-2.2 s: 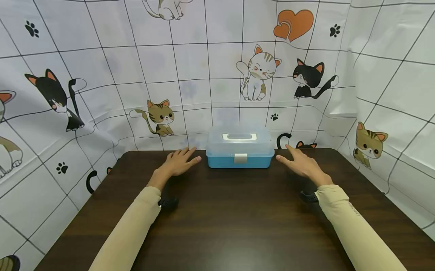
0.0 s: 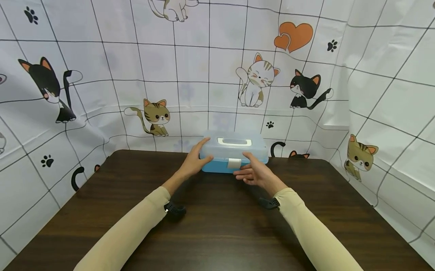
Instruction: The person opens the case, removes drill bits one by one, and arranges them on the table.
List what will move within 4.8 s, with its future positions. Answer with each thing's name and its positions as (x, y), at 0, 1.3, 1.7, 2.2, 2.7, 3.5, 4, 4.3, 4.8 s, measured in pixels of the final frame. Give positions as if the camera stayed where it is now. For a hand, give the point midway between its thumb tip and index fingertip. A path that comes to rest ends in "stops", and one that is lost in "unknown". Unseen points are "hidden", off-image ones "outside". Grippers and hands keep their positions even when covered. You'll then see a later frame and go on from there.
right hand: (239, 159) (233, 163) (233, 163) (234, 164) (235, 162) (237, 168) (236, 169) stops

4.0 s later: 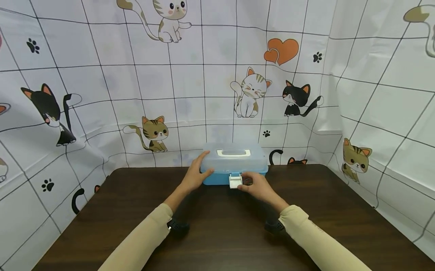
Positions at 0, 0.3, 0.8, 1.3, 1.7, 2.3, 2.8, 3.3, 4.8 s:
right hand: (236, 179) (236, 180) (236, 181) (237, 180) (238, 180) (260, 156) (259, 163) stops

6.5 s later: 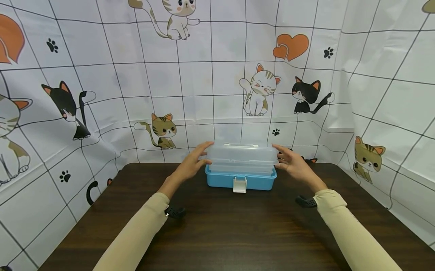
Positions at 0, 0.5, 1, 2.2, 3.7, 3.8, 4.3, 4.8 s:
blue plastic case with clear lid: (241, 167) (241, 170) (240, 173) (239, 186) (241, 198) stops
left hand: (209, 152) (208, 148) (205, 144) (199, 140) (201, 153) (200, 155) (201, 160) (201, 164)
right hand: (271, 155) (273, 153) (275, 150) (276, 144) (267, 164) (266, 167) stops

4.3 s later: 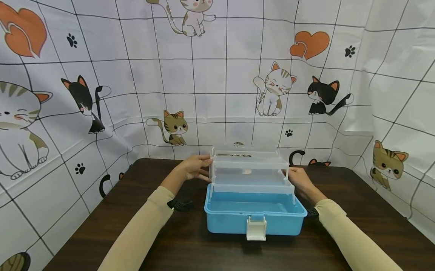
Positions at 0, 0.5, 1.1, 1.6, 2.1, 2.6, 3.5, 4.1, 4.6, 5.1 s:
left hand: (211, 158) (212, 162) (210, 165) (210, 167) (209, 168) stops
right hand: (277, 171) (277, 172) (275, 172) (275, 175) (275, 175) (276, 172) (260, 146) (248, 154) stops

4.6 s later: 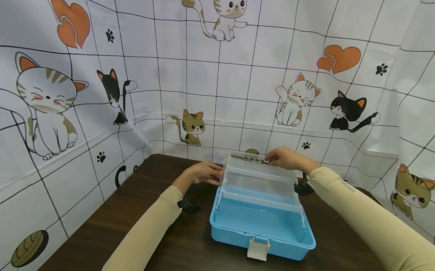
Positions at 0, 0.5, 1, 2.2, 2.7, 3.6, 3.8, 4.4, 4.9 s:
thin metal drill bit: (266, 163) (266, 163) (266, 164) (288, 156) (307, 173) (314, 187) (312, 188) (309, 191) (310, 192)
right hand: (265, 162) (266, 163) (268, 164) (292, 158) (312, 171) (318, 185) (316, 186) (310, 191) (311, 192)

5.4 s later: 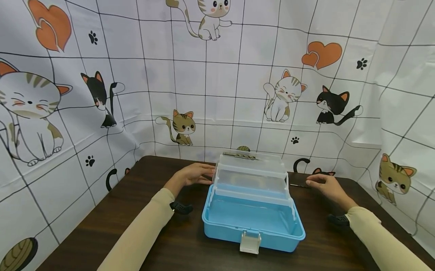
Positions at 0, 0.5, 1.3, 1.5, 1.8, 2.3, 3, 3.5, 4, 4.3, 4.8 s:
dark twist drill bit: hidden hidden (249, 159) (249, 159) (249, 159) (249, 159) (248, 159) (249, 156) (255, 152) (265, 153) (295, 159)
right hand: (303, 179) (296, 163) (262, 155) (258, 155) (254, 158) (255, 161) (254, 160) (257, 152) (263, 149) (273, 151) (304, 160)

